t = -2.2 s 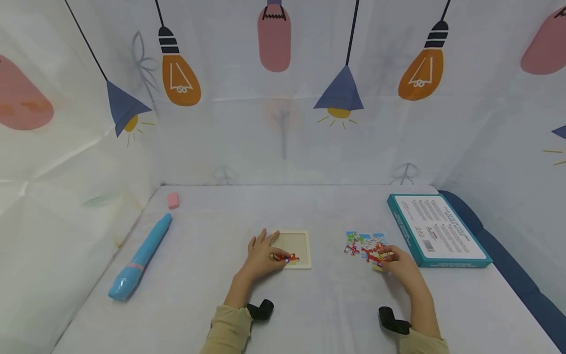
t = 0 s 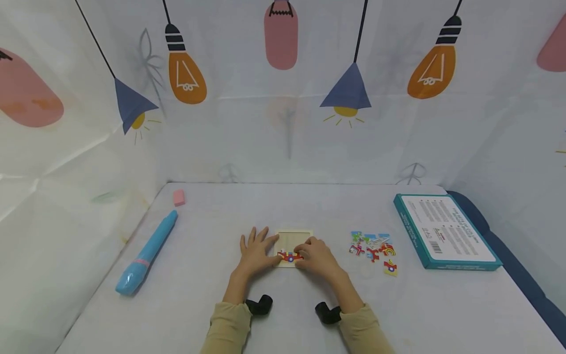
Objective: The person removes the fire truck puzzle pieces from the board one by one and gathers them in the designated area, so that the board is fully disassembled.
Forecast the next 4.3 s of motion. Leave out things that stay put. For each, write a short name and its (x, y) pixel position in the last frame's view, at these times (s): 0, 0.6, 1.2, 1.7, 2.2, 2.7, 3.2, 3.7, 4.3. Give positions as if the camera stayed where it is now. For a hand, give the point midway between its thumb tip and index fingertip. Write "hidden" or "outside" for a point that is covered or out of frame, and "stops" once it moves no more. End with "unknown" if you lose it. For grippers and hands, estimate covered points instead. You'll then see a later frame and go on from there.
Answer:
red puzzle piece with blue wheel: (293, 258) (293, 257) (336, 251) (365, 262) (372, 263) (373, 265) stops
right hand: (296, 262) (297, 261) (339, 254) (371, 267) (379, 270) (359, 253) (311, 250) (285, 260) (282, 257)

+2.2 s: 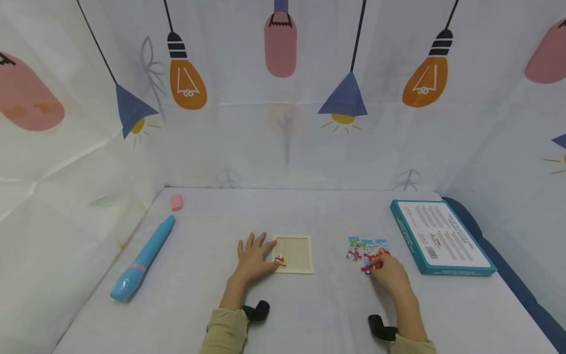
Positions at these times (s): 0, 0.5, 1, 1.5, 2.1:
right hand: (377, 275) (356, 258) (309, 255) (283, 264) (280, 262)

